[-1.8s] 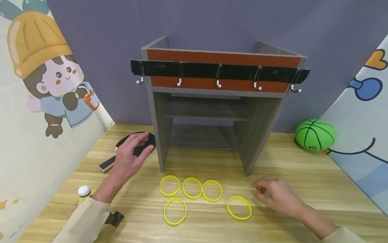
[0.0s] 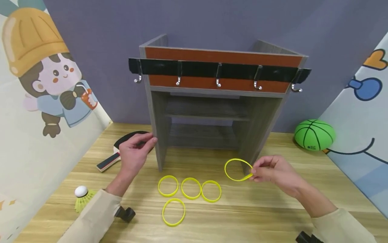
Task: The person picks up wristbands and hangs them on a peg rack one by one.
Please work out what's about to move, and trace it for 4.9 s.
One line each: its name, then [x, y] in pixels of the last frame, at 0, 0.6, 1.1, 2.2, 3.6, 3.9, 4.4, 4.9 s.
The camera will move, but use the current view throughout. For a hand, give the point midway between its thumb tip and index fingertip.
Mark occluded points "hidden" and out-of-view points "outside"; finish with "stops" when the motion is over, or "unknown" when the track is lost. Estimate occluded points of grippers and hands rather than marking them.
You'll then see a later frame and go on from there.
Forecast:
yellow wristband: [239, 169] [212, 131] [188, 109] [149, 91] [146, 94] stops
right hand: [255, 173] [229, 137] [206, 116] [167, 100] [188, 137] [208, 159] [224, 184] [225, 190]

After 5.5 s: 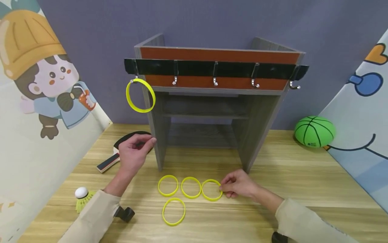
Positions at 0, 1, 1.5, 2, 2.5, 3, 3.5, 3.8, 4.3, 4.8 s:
yellow wristband: [212, 190] [217, 194] [221, 181] [223, 160] [219, 141] [205, 127] [184, 111] [178, 101] [177, 93] [176, 94]
right hand: [222, 190] [226, 190] [233, 180] [236, 162] [233, 144] [219, 130] [200, 111] [194, 104] [193, 97] [193, 97]

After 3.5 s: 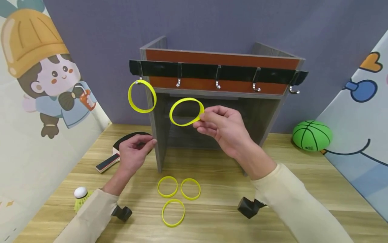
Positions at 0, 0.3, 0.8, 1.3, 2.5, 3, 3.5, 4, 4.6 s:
yellow wristband: [187, 112] [181, 102] [180, 95] [179, 96] [176, 99] stops
right hand: [203, 113] [197, 105] [196, 99] [196, 99] [203, 129] [217, 165] [213, 194] [208, 193] [200, 190]

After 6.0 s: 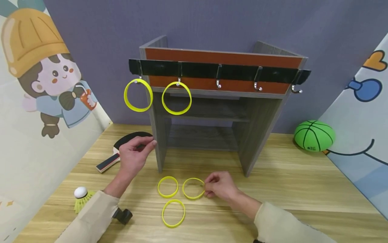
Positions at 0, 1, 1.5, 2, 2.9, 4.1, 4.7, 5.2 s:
yellow wristband: [193, 188] [207, 172] [211, 157] [215, 132] [221, 93] [216, 100] stops
left hand: [154, 142] [154, 143] [154, 143] [154, 143] [154, 143] [154, 141] [154, 132] [154, 128]
right hand: [207, 189] [222, 176] [226, 163] [230, 140] [236, 102] [229, 108] [225, 139] [203, 189]

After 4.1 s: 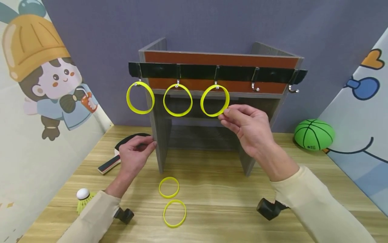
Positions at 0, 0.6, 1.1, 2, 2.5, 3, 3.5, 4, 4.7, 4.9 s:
yellow wristband: [175, 213] [175, 213] [175, 213] [174, 212] [176, 213] [177, 216] [178, 213] [189, 189] [216, 162] [223, 155]
left hand: [155, 142] [154, 133] [154, 129] stops
right hand: [227, 108] [224, 139] [203, 189] [184, 210] [185, 210] [187, 210] [189, 207] [202, 188] [229, 165] [237, 158]

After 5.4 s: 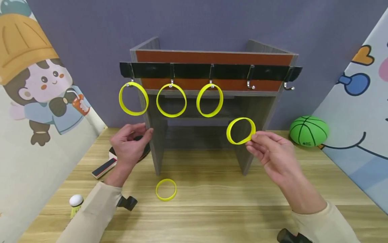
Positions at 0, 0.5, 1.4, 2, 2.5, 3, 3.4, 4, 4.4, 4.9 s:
yellow wristband: [241, 131] [251, 110] [256, 103] [255, 101] [243, 99] [247, 102] stops
right hand: [255, 136] [264, 114] [268, 101] [264, 93] [259, 96] [246, 126] [211, 166] [185, 185] [178, 189] [175, 190]

